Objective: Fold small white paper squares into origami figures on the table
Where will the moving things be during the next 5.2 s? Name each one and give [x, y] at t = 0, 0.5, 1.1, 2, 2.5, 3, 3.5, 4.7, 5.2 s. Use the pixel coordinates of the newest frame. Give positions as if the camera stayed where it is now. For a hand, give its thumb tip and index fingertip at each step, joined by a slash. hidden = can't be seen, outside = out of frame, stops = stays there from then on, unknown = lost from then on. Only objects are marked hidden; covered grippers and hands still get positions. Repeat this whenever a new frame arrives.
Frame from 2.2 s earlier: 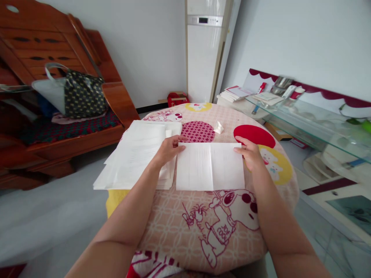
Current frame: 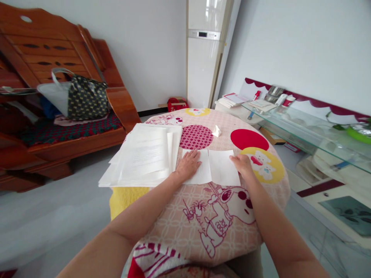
white paper square: [223, 167] [224, 166] [224, 167] [225, 167] [225, 168] [227, 168] [227, 168] [232, 158] [218, 142]
left hand: [200, 162]/[200, 153] [200, 164]/[199, 155] [200, 164]/[199, 154] [202, 167]/[200, 156] [202, 166]/[201, 156] [202, 167]/[200, 156] [202, 166]/[200, 156] [207, 184]/[211, 165] [201, 186]/[216, 176]
right hand: [231, 157]/[235, 164] [232, 160]/[233, 167] [233, 161]/[236, 168] [236, 166]/[241, 174] [235, 171]/[235, 168] [236, 174]/[236, 168] [238, 174]/[239, 169] [243, 166]/[244, 164] [227, 150]/[228, 148]

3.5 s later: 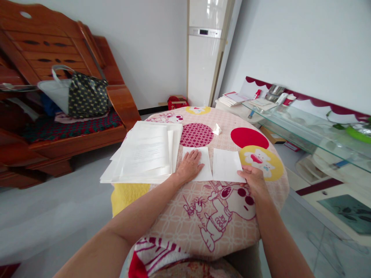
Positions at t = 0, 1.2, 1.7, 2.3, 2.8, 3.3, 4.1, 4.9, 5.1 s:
white paper square: [227, 165] [232, 155] [218, 140] [220, 143] [222, 141] [222, 140] [213, 146] [210, 165] [210, 166]
white paper square: [197, 164] [196, 161] [195, 157] [196, 157] [198, 153] [187, 129] [192, 141] stops
left hand: [203, 164]/[201, 154] [207, 181]/[211, 163] [202, 184]/[217, 173] [192, 176]/[209, 164] [190, 161]/[199, 145] [183, 139]/[189, 126] [202, 151]/[202, 154] [200, 175]/[205, 172] [203, 172]/[201, 169]
right hand: [237, 172]/[239, 167] [243, 163]/[244, 162] [227, 148]/[228, 146] [229, 151]/[230, 149] [231, 151]/[232, 148] [231, 151]/[232, 148] [223, 153]/[223, 152] [223, 171]/[222, 173] [222, 172]/[224, 175]

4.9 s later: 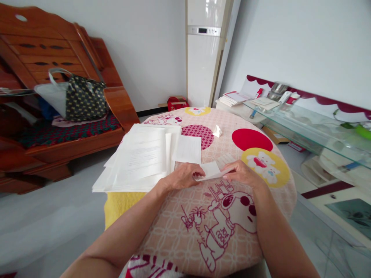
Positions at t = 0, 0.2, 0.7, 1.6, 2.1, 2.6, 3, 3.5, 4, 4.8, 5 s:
left hand: [199, 181]/[205, 178] [203, 178]/[201, 175] [195, 172]/[192, 154] [194, 173]/[188, 154] [194, 173]/[188, 154] [193, 173]/[188, 155] [194, 173]/[189, 155] [193, 173]/[189, 156] [192, 173]/[195, 158] [202, 182]/[212, 178] [202, 184]/[212, 178]
right hand: [224, 177]/[223, 179] [223, 177]/[225, 181] [219, 174]/[216, 159] [219, 175]/[215, 171] [219, 174]/[215, 170] [219, 174]/[215, 170] [219, 174]/[216, 170] [219, 174]/[216, 169] [218, 174]/[215, 169] [222, 167]/[220, 165] [214, 175]/[211, 175]

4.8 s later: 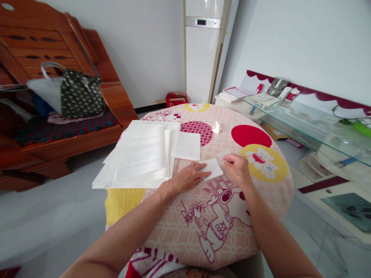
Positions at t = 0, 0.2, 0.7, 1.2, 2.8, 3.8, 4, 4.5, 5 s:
white paper square: [211, 168] [208, 168] [209, 168] [211, 169] [203, 165] [205, 166] [205, 169] stops
left hand: [201, 178]/[211, 174] [201, 180]/[211, 174] [200, 180]/[210, 172] [201, 180]/[210, 172] [190, 156]/[198, 156] [202, 177]/[204, 180] [204, 177]/[203, 181] [197, 170]/[199, 159] [195, 167]/[195, 154]
right hand: [221, 164]/[219, 161] [214, 171]/[211, 171] [212, 179]/[211, 180] [222, 170]/[221, 171] [209, 176]/[206, 179] [214, 175]/[212, 179] [215, 177]/[217, 182] [214, 173]/[211, 169] [213, 172]/[210, 170]

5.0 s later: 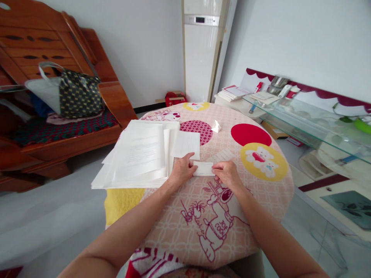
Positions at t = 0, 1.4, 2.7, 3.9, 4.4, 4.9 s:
left hand: [195, 166]/[195, 154] [193, 167]/[201, 156] [201, 174]/[211, 173] [201, 174]/[212, 173] [202, 176]/[210, 177] [190, 176]/[196, 181]
right hand: [213, 171]/[210, 169] [213, 170]/[210, 168] [215, 174]/[216, 176] [211, 176]/[212, 175] [216, 177]/[215, 175] [217, 177]/[215, 175]

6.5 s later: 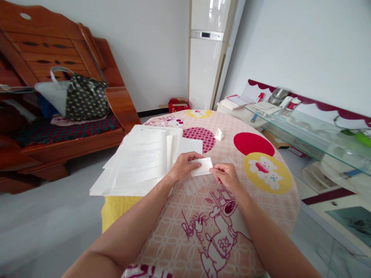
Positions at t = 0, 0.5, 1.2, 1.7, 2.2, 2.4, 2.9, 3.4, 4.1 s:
white paper square: [203, 167] [204, 168] [205, 170] [211, 163] [211, 172] [211, 173] [209, 176] [208, 173] [209, 173]
left hand: [203, 166]/[202, 161] [202, 165]/[205, 157] [202, 167]/[208, 159] [206, 170]/[211, 168] [200, 177]/[206, 181] [197, 179]/[203, 184] [195, 181]/[200, 186] [202, 176]/[200, 178] [202, 174]/[201, 175]
right hand: [210, 170]/[215, 178] [213, 165]/[213, 176] [211, 173]/[214, 176] [218, 166]/[219, 171] [218, 170]/[214, 164] [218, 172]/[215, 170] [216, 178]/[213, 176] [211, 184]/[208, 186] [212, 184]/[209, 187]

